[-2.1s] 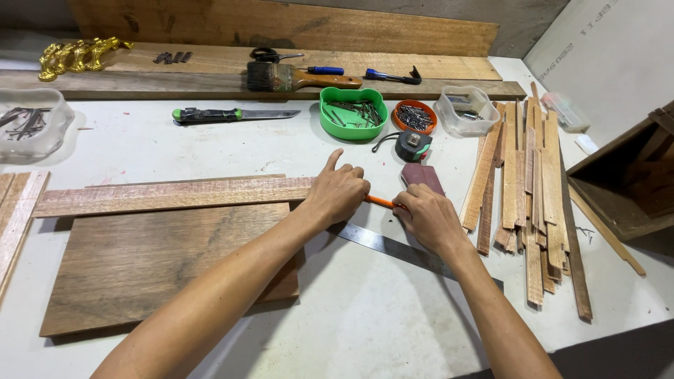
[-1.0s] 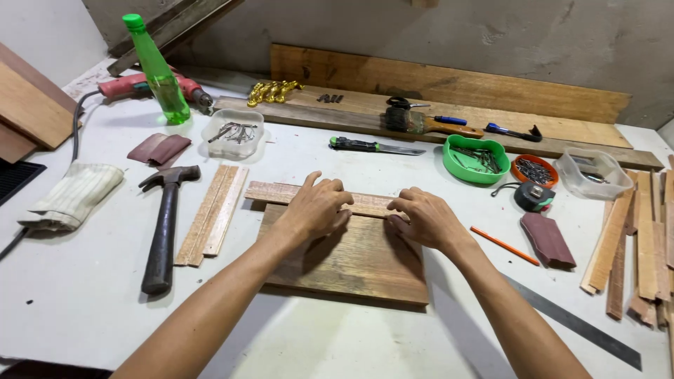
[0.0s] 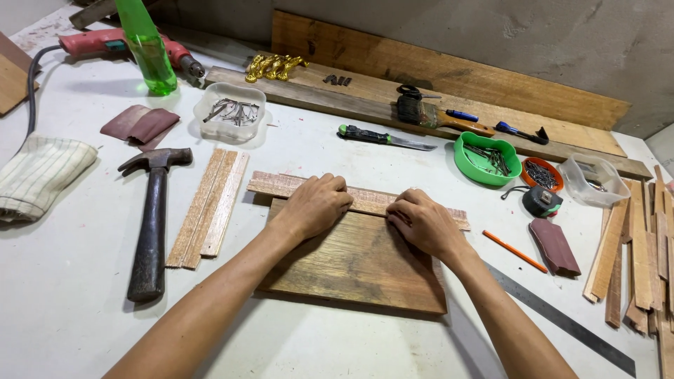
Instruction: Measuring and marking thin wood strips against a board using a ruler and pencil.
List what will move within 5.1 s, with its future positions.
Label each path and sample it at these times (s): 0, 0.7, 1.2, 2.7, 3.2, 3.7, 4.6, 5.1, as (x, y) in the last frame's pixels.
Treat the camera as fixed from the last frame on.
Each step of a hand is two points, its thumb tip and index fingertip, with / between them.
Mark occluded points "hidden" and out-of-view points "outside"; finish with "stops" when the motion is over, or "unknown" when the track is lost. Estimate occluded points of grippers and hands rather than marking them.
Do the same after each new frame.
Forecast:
long pinkish wood strip: (359, 196) (361, 196) (361, 195) (364, 192) (351, 182) (276, 179) (349, 145) (356, 139)
left hand: (349, 203)/(347, 203) (351, 201)/(341, 202) (349, 203)/(342, 204) (350, 199)/(342, 187) (333, 190)/(327, 173) (248, 189)/(245, 173) (333, 152)/(326, 140) (328, 138)/(331, 140)
right hand: (390, 219)/(391, 213) (390, 216)/(394, 215) (391, 215)/(395, 215) (397, 201)/(397, 197) (389, 197)/(392, 182) (318, 186)/(319, 172) (384, 162)/(384, 146) (383, 154)/(386, 146)

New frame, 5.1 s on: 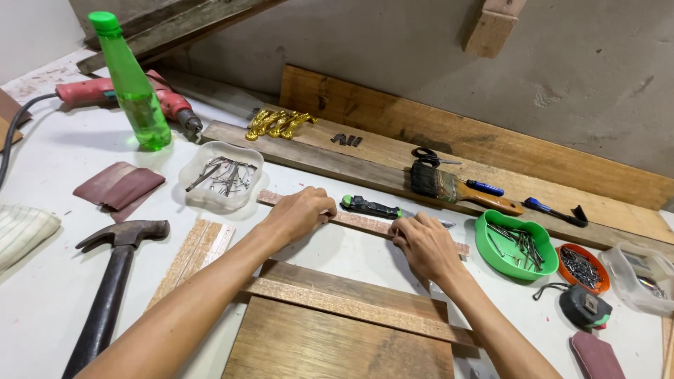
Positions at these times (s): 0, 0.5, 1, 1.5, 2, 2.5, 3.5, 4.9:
long tan wood strip: (351, 308) (351, 308) (359, 308) (360, 312) (351, 328) (350, 331) (339, 337) (339, 337)
left hand: (329, 218)/(332, 219) (333, 223)/(335, 212) (319, 316)/(319, 292) (315, 325)/(313, 318) (307, 356)/(309, 332) (299, 359)/(297, 349) outside outside
right hand: (392, 239)/(397, 230) (400, 251)/(401, 241) (408, 343)/(408, 323) (420, 354)/(426, 348) outside/(420, 364) outside outside outside

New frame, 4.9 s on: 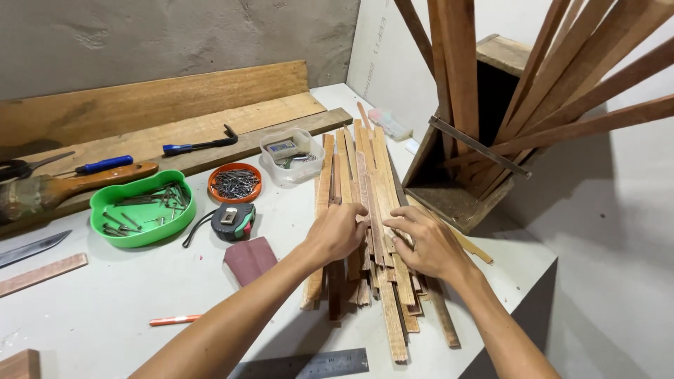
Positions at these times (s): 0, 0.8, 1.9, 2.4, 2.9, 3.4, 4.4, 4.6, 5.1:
short wood strip: (364, 189) (364, 189) (365, 182) (325, 212) (120, 301) outside outside outside outside
left hand: (365, 222)/(363, 212) (360, 204)/(356, 216) (363, 186)/(354, 200) (315, 230)/(305, 238) outside/(53, 359) outside outside outside outside
right hand: (397, 240)/(387, 225) (381, 231)/(377, 212) (368, 226)/(374, 205) (334, 212)/(342, 187) (144, 272)/(182, 224) outside outside outside outside

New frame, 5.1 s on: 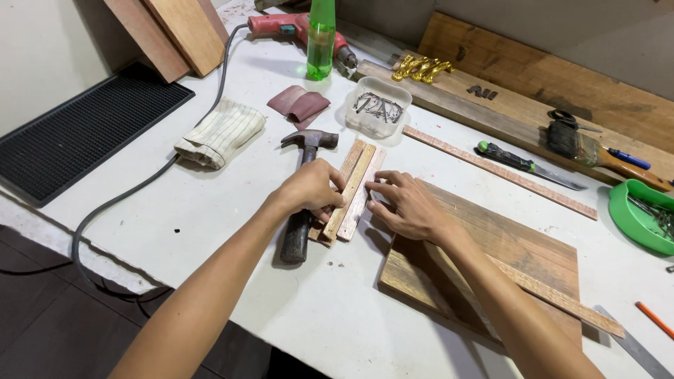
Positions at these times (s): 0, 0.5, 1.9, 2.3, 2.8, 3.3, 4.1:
short wood strip: (350, 192) (353, 190) (525, 274) (526, 254) (518, 256) (518, 259) (521, 253)
left hand: (342, 203)/(342, 194) (347, 199)/(347, 191) (479, 246)/(476, 241) (474, 240)/(475, 233) (469, 239)/(468, 224) (466, 238)/(466, 231) (464, 236)/(460, 231)
right hand: (369, 205)/(366, 186) (368, 202)/(365, 185) (554, 300)/(562, 293) (564, 286)/(558, 259) (558, 284)/(556, 275) (565, 290)/(560, 286) (563, 286)/(565, 266)

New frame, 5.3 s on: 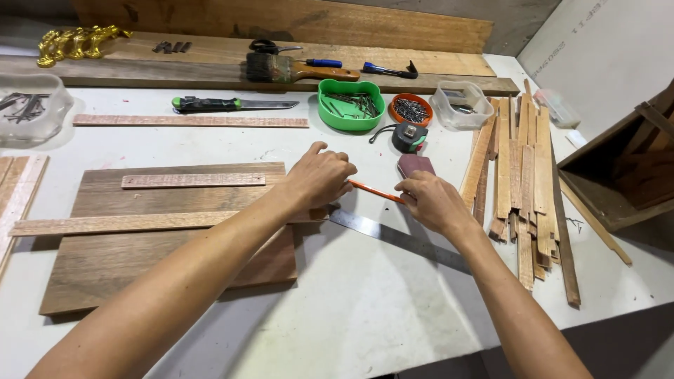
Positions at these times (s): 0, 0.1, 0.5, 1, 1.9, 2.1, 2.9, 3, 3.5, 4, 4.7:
orange pencil: (377, 193) (381, 194) (382, 190) (375, 186) (408, 209) (434, 194) (274, 159) (276, 159) (261, 146) (279, 163) (304, 143)
steel ruler: (405, 241) (405, 241) (405, 241) (405, 241) (396, 227) (392, 205) (181, 182) (170, 182) (129, 177) (148, 176) (145, 174)
left hand: (348, 188)/(346, 180) (353, 186)/(350, 180) (362, 180)/(355, 180) (360, 181)/(347, 164) (362, 220)/(365, 205) (369, 203)/(369, 196) (205, 176)/(197, 175) (192, 176)/(182, 177) (182, 179)/(169, 175) (186, 176)/(179, 172) (188, 177)/(182, 169)
right hand: (402, 199)/(399, 191) (400, 200)/(400, 192) (398, 199)/(402, 198) (385, 198)/(392, 202) (412, 242)/(423, 233) (435, 221)/(442, 214) (262, 180)/(284, 180) (270, 178)/(282, 180) (246, 162)/(262, 167) (275, 180)/(280, 183) (275, 147)/(275, 169)

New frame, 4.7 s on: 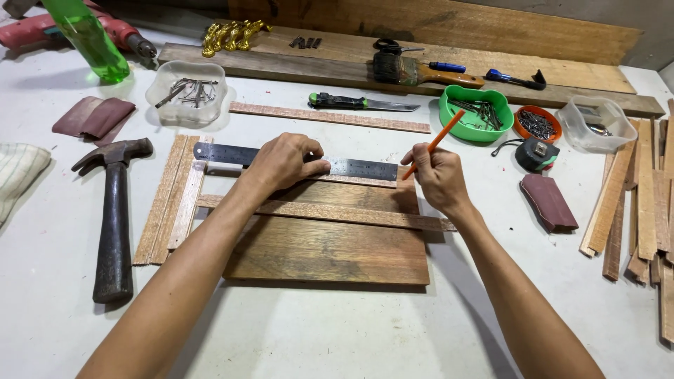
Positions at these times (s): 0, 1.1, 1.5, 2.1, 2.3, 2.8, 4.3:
orange pencil: (433, 144) (403, 165) (407, 162) (406, 163) (406, 162) (426, 155) (428, 177)
right hand: (416, 148)/(405, 169) (378, 175)/(373, 171) (384, 175)/(378, 173) (382, 177)/(375, 175) (380, 176)/(375, 174) (397, 165)/(391, 164) (405, 172)/(408, 163)

